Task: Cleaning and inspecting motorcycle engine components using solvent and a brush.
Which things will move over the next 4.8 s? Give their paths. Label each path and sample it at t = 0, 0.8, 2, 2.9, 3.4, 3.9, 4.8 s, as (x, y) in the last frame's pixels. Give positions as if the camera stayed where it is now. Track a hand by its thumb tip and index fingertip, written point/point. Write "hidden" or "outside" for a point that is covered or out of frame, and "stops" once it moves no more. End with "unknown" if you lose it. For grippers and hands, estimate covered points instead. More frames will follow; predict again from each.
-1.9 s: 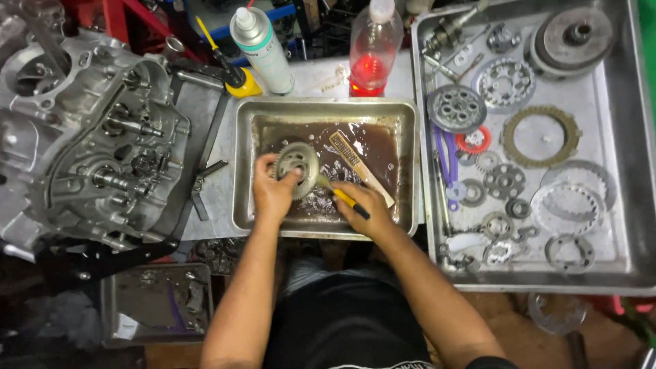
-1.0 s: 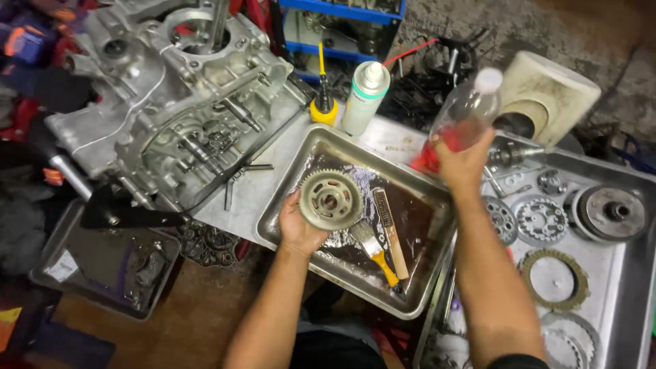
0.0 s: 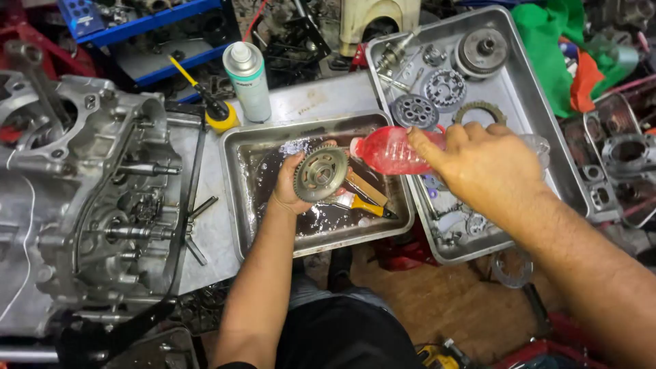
large toothed metal gear: (321, 173) (321, 162) (333, 162) (322, 155) (316, 151) (323, 160) (315, 160)
clear plastic bottle of red solvent: (436, 151) (434, 177) (455, 155) (455, 146) (444, 164) (444, 175) (458, 166)
left hand: (302, 155)/(333, 144) (307, 141)/(333, 135) (326, 154)/(320, 143) (311, 148)/(312, 148) (290, 138)/(302, 136) (302, 147)/(309, 145) (305, 155)/(307, 152)
right hand: (458, 160)/(416, 132) (444, 188)/(408, 158) (484, 171)/(429, 133) (475, 164)/(423, 121) (478, 181)/(415, 142) (466, 186)/(408, 148) (485, 183)/(427, 145)

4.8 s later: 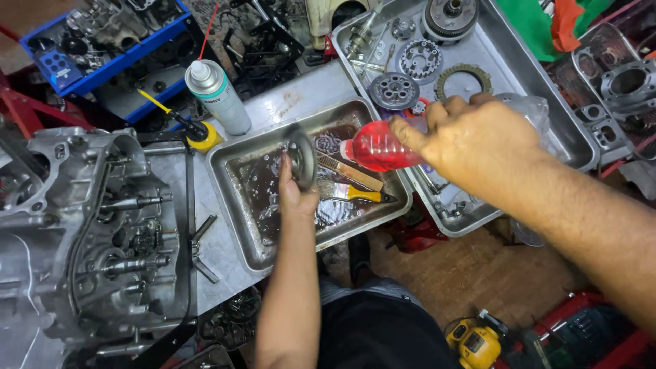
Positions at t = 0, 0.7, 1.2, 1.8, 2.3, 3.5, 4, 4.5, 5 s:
large toothed metal gear: (301, 160) (312, 167) (303, 165) (299, 157) (293, 149) (310, 280) (385, 295) (377, 327) (364, 361)
clear plastic bottle of red solvent: (430, 136) (426, 141) (434, 108) (411, 118) (365, 58) (344, 61) (344, 61) hidden hidden
green air blow gun with blue hose: hidden hidden hidden hidden hidden (590, 188) (639, 212) (534, 353) (446, 365)
left hand: (289, 157)/(292, 154) (280, 158)/(317, 147) (272, 155)/(306, 141) (289, 140)/(283, 135) (258, 139)/(289, 125) (283, 293)/(312, 253) (362, 319)/(376, 280) (352, 336)/(358, 318) outside/(349, 349)
right hand: (462, 147)/(397, 122) (452, 157)/(378, 126) (458, 126)/(398, 95) (424, 137)/(403, 102) (371, 88)/(382, 30) (588, 228)/(606, 224) (627, 213)/(630, 202) (529, 363)/(508, 340) outside/(433, 356)

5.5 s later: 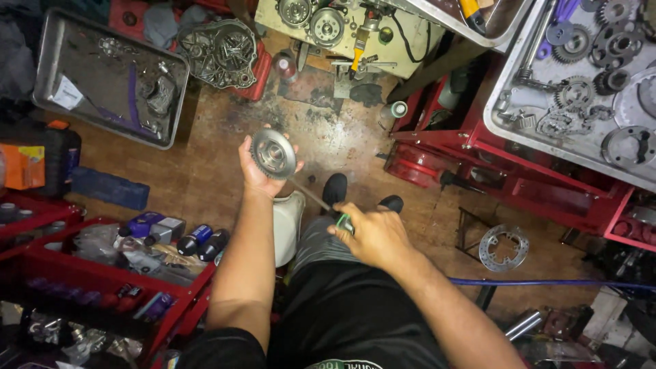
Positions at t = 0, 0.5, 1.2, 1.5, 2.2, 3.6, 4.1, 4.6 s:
large toothed metal gear: (273, 154) (277, 156) (281, 154) (289, 156) (308, 179) (304, 164) (296, 151) (289, 159)
green air blow gun with blue hose: (343, 221) (348, 213) (344, 240) (356, 231) (372, 206) (379, 215) (381, 204) (364, 226)
left hand: (245, 136)/(269, 127) (245, 140)/(273, 128) (254, 135)/(272, 128) (298, 146)/(286, 133) (304, 206)/(319, 168) (302, 190)/(322, 152) (309, 170)/(306, 135) (286, 129)/(276, 129)
right hand: (335, 231)/(337, 210) (340, 221)/(344, 203) (331, 247)/(332, 222) (345, 242)/(347, 217) (354, 216)/(362, 198) (356, 219)/(363, 209) (364, 212)/(375, 210) (352, 233)/(356, 205)

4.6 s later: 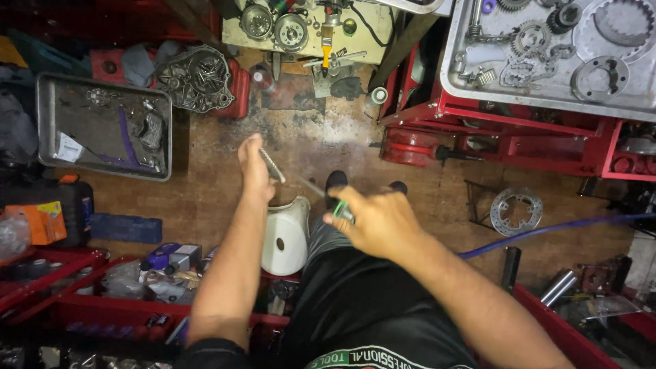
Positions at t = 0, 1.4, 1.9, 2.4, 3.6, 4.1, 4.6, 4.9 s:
green air blow gun with blue hose: (340, 210) (317, 219) (336, 186) (348, 217) (349, 200) (350, 223) (336, 232) (322, 233)
left hand: (260, 135)/(253, 138) (230, 155)/(264, 136) (230, 157)/(262, 138) (236, 150)/(270, 138) (234, 149)/(276, 129) (243, 138)/(259, 132) (236, 138)/(249, 143) (229, 143)/(253, 144)
right hand: (332, 219)/(331, 193) (311, 231)/(311, 206) (328, 198)/(338, 180) (340, 228)/(338, 204) (340, 212)/(339, 188) (343, 235)/(340, 207) (332, 243)/(333, 220) (322, 245)/(325, 225)

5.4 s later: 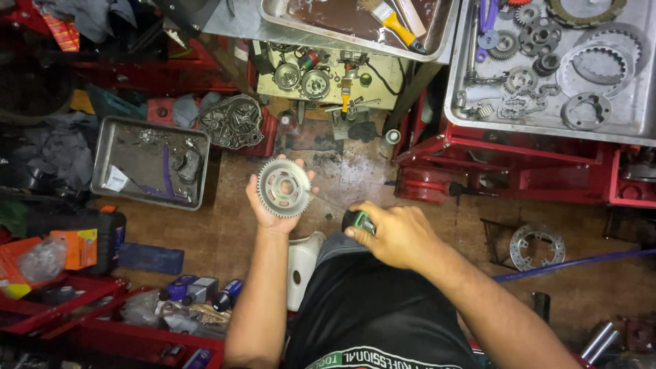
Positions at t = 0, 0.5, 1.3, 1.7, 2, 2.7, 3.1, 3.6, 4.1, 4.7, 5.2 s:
large toothed metal gear: (284, 188) (284, 186) (285, 190) (282, 190) (277, 187) (282, 182) (292, 182) (345, 171) (456, 156) (543, 110) outside
green air blow gun with blue hose: (360, 221) (350, 230) (356, 204) (355, 219) (368, 208) (354, 214) (366, 220) (446, 210) (589, 188) (625, 181) (571, 239)
left hand: (251, 174)/(283, 156) (251, 172)/(287, 154) (251, 176)/(287, 157) (249, 174)/(285, 157) (244, 173)/(278, 153) (249, 170)/(281, 150) (262, 170)/(295, 150) (315, 160)/(348, 141) (444, 130)/(458, 125) (537, 74)/(548, 80) outside
right hand: (352, 232)/(352, 215) (341, 239)/(339, 217) (346, 218)/(350, 197) (343, 232)/(348, 210) (359, 219)/(363, 201) (345, 229)/(349, 207) (359, 231)/(364, 211) (444, 223)/(436, 209) (593, 197)/(569, 178) (622, 186)/(607, 170) (560, 231)/(577, 215)

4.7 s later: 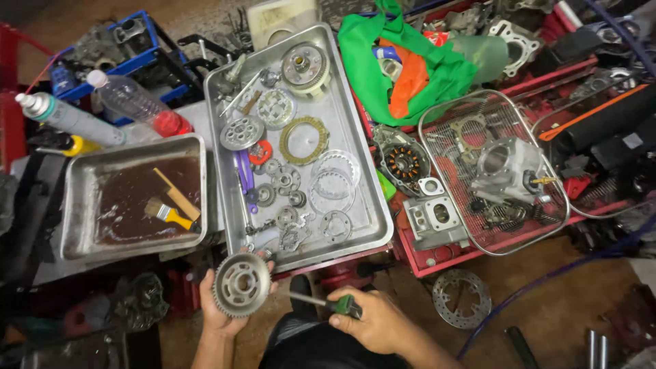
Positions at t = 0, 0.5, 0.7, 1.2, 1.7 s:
large toothed metal gear: (242, 284) (240, 154) (241, 101) (263, 86) (247, 91)
green air blow gun with blue hose: (343, 305) (408, 324) (405, 339) outside (452, 324)
left hand: (209, 272)/(246, 253) (228, 133)/(248, 135) (251, 104)/(246, 92) (276, 92)/(264, 73) (259, 107)/(249, 87)
right hand: (333, 317)/(332, 298) (398, 319)/(407, 296) (390, 319)/(402, 299) outside (447, 328)/(468, 329)

